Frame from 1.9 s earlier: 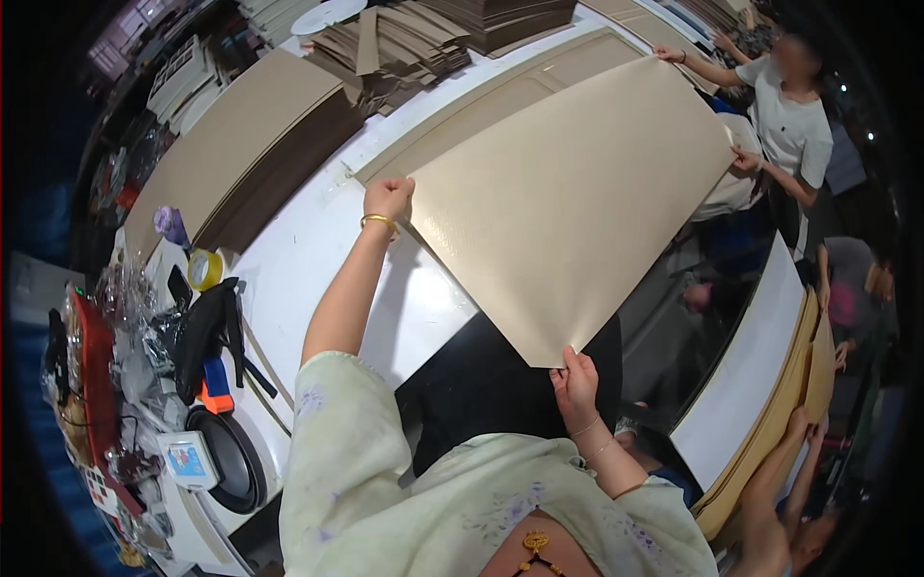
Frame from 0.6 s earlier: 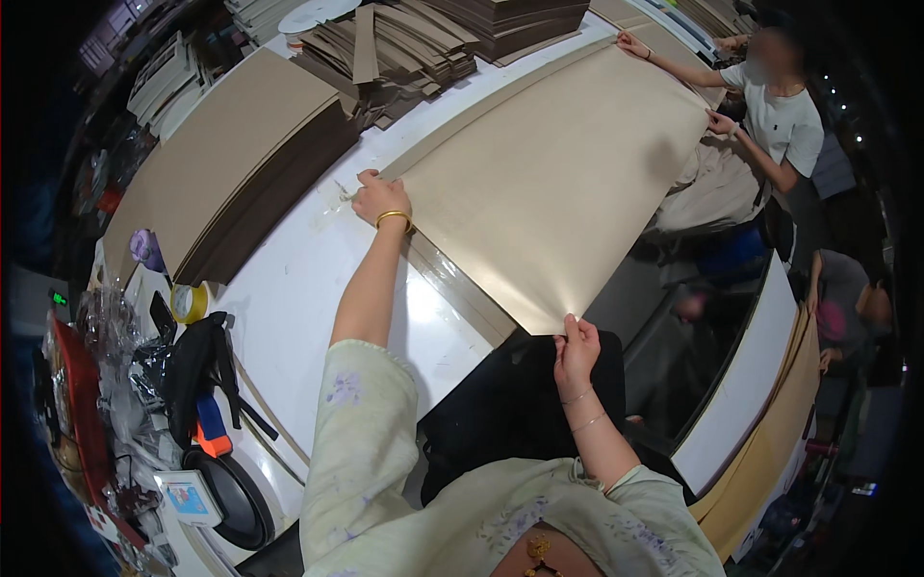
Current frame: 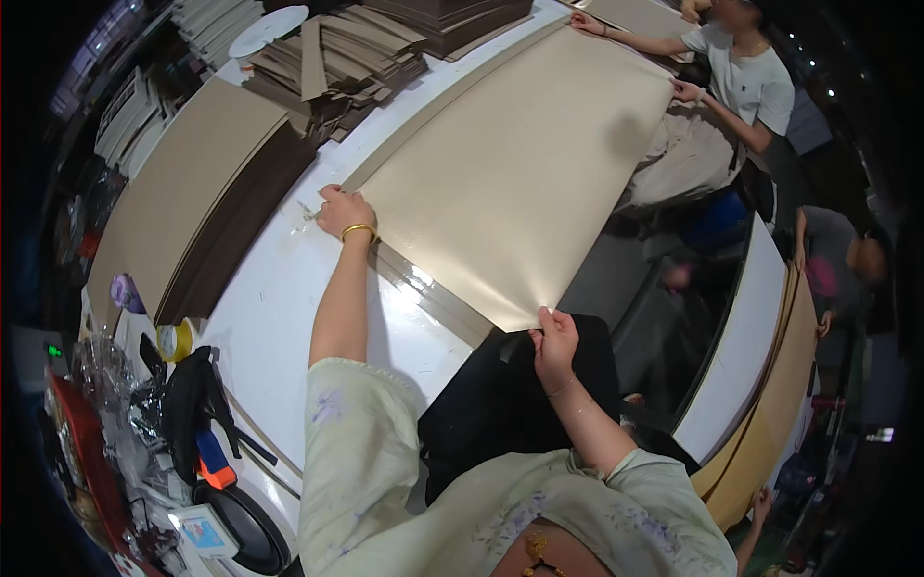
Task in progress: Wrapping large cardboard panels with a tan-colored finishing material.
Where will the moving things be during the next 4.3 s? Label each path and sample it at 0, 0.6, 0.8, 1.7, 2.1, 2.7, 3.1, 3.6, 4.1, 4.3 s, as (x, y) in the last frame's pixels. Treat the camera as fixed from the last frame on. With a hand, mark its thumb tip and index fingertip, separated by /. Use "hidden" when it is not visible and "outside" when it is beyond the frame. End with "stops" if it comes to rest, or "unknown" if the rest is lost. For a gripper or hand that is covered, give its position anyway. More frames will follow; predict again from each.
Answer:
right hand: (545, 308)/(546, 309) (534, 309)/(534, 311) (533, 310)/(533, 312) (531, 312)/(530, 312) (540, 329)/(538, 327) (511, 221)/(507, 179) (521, 176)/(525, 139) (518, 154)/(531, 124) (488, 140)/(502, 112) (415, 200)/(424, 161)

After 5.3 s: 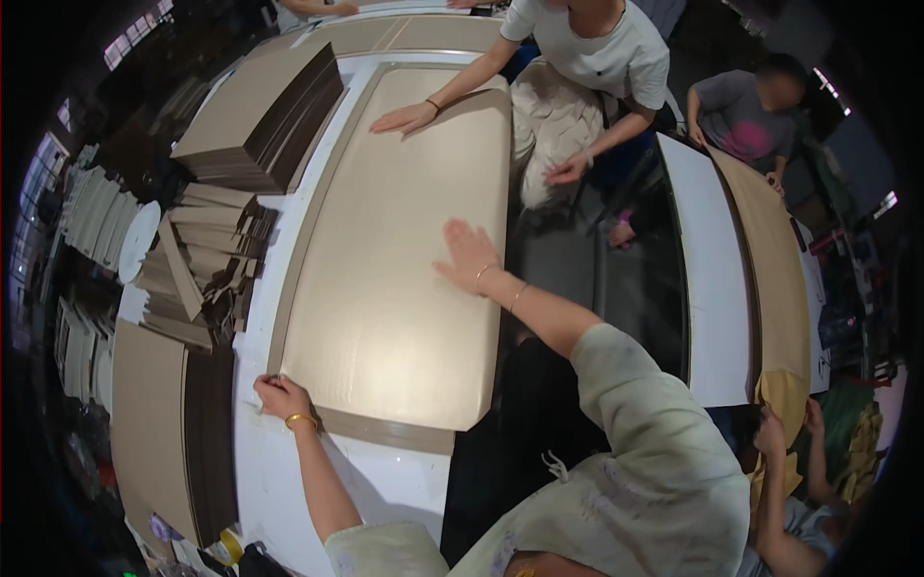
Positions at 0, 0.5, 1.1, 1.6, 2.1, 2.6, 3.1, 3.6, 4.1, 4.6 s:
tan covering sheet: (404, 252) (401, 243) (375, 255) (371, 258) (375, 265) (391, 261) (387, 254) (490, 23) stops
large cardboard panel: (150, 426) (150, 426) (150, 426) (150, 426) (150, 426) (150, 426) (150, 426) (150, 426) (155, 437) (208, 361)
left hand: (280, 380)/(268, 376) (277, 386)/(268, 383) (283, 385)/(271, 384) (288, 387)/(274, 385) (287, 382)/(273, 379) (284, 382)/(271, 379) (277, 384)/(261, 379) (187, 473)/(150, 476) (218, 520)/(201, 498) (326, 540)/(312, 528)
right hand: (436, 264)/(451, 223) (395, 252)/(416, 212) (400, 266)/(390, 232) (321, 347)/(307, 297) (332, 306)/(335, 258) (420, 299)/(412, 256) (543, 486)/(505, 429) (515, 485)/(493, 448) (506, 480)/(491, 450) (489, 453)/(471, 417)

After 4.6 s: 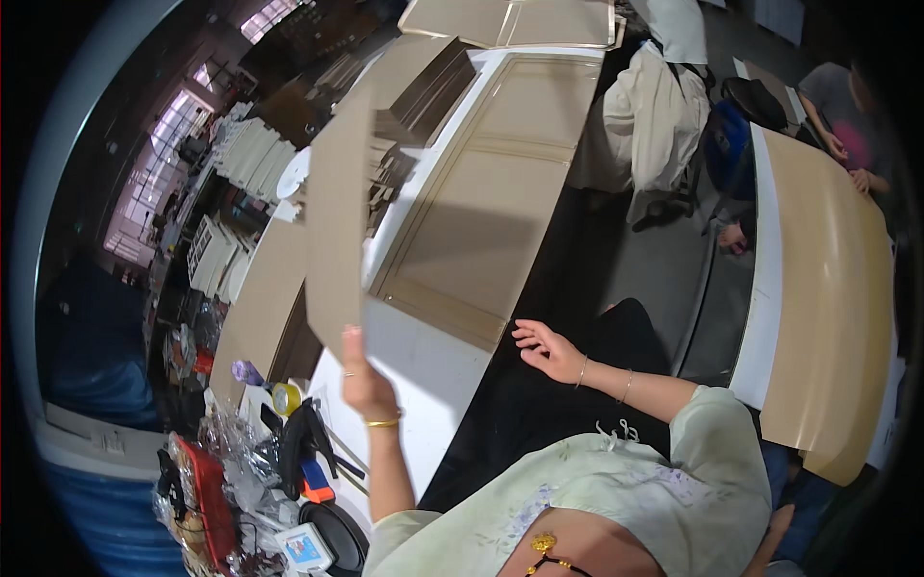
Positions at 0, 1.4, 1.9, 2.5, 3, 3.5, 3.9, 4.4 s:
large cardboard panel: (338, 224) (498, 237) (508, 241) (512, 241) (493, 241) (485, 228) stops
narrow cardboard strip: (331, 188) (331, 188) (331, 188) (331, 188) (331, 188) (328, 183) (322, 186) (533, 250)
left hand: (360, 352)/(354, 329) (450, 263)/(424, 246) (457, 240)/(437, 220) (490, 169)/(471, 154) (489, 209)/(489, 195) (344, 210)/(329, 214) (320, 205)/(318, 208) (548, 281)/(540, 282)
right hand: (522, 356)/(518, 323) (551, 255)/(546, 258) (546, 259)/(544, 261) (545, 269)/(547, 269) (547, 260)/(551, 261) (634, 283)/(641, 283) (621, 289)/(633, 282) (574, 267)/(562, 262)

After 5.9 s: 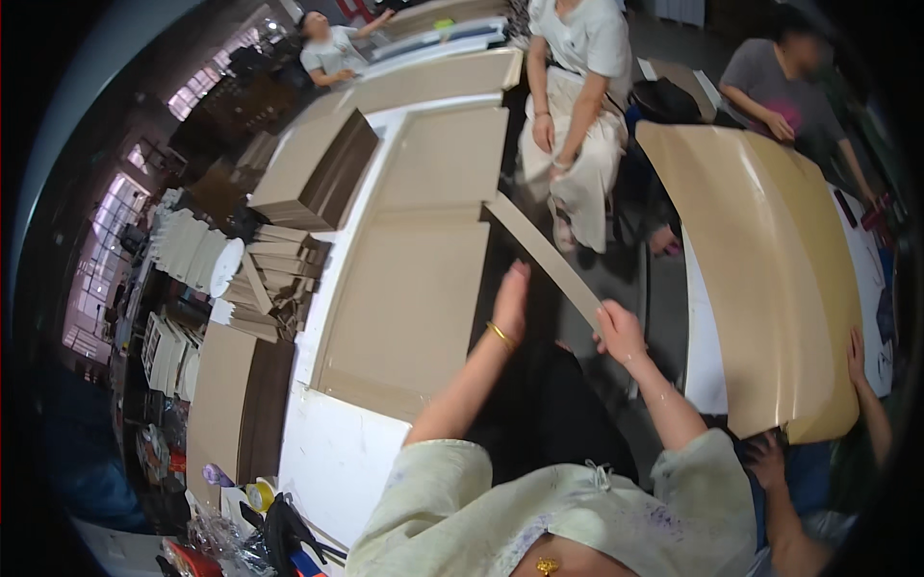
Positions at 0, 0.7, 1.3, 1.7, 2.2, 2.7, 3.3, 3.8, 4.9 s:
narrow cardboard strip: (546, 260) (552, 246) (527, 303) (509, 272) (456, 220) (441, 217) (426, 216) stops
left hand: (517, 274)/(520, 262) (552, 310)/(557, 303) (538, 318)/(545, 319) (508, 287)/(512, 289) (431, 235)/(413, 216) unknown
right hand: (599, 309)/(598, 319) (590, 294)/(583, 303) (573, 326)/(568, 335) (567, 281)/(567, 282) (509, 218)/(511, 221) (492, 205)/(491, 211) (549, 283)/(570, 256) (544, 397)/(542, 376) outside

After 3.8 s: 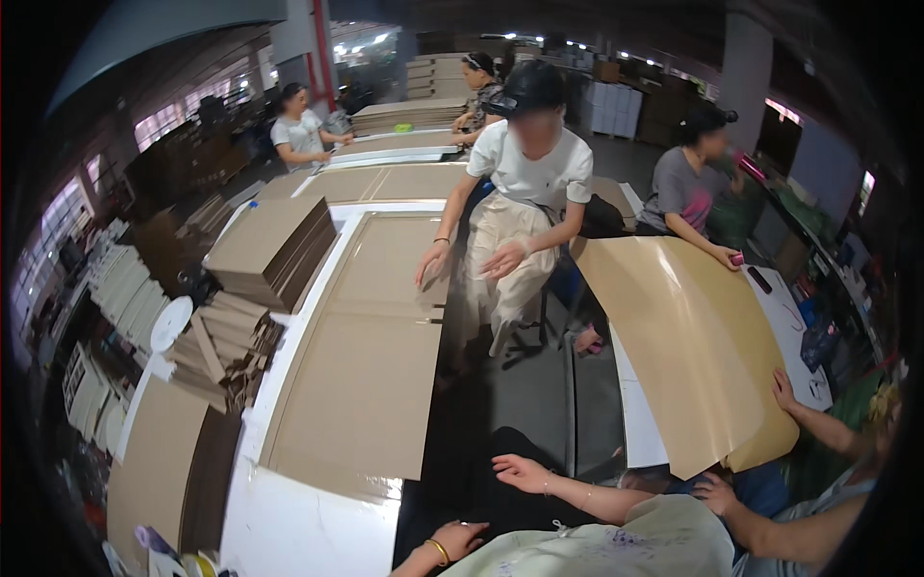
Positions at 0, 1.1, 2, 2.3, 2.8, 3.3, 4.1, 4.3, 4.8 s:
tan covering sheet: (686, 346) (686, 346) (686, 346) (686, 346) (686, 346) (686, 346) (665, 351) (669, 338) (641, 271)
left hand: (481, 540)/(488, 523) outside unknown
right hand: (498, 477)/(493, 460) (739, 551)/(713, 570) unknown

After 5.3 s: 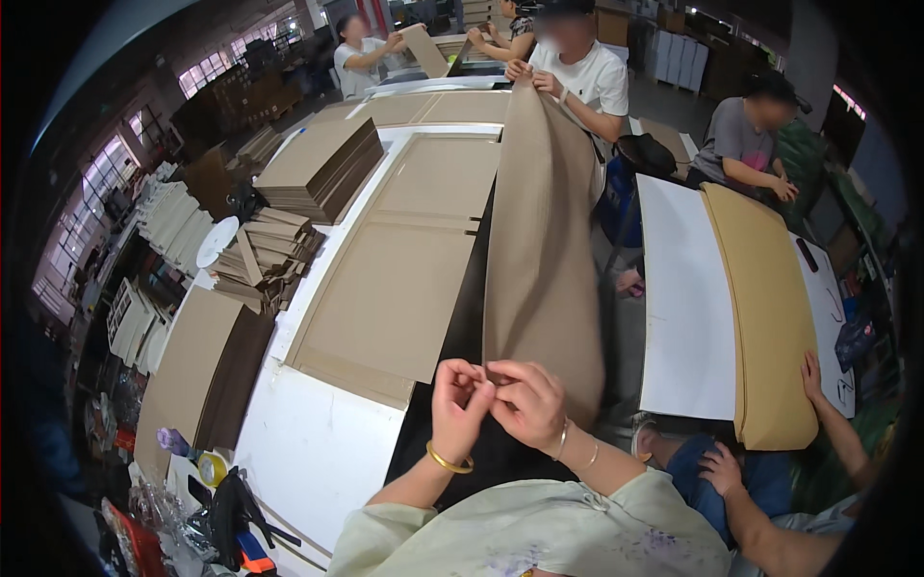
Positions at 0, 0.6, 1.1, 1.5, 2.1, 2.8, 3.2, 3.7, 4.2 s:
tan covering sheet: (541, 245) (494, 275) (460, 256) (468, 269) (459, 286) (417, 287) (407, 278) stops
left hand: (491, 383)/(477, 373) (432, 352)/(423, 347) (376, 330)/(373, 330) (355, 328)/(355, 331) (336, 355)/(336, 357) (316, 349)/(303, 350) stops
right hand: (493, 391)/(502, 391) (438, 373)/(448, 371) (493, 368)/(499, 357) (513, 397)/(499, 396) (535, 407)/(534, 402) (484, 373)/(492, 374) (464, 356)/(474, 358) stops

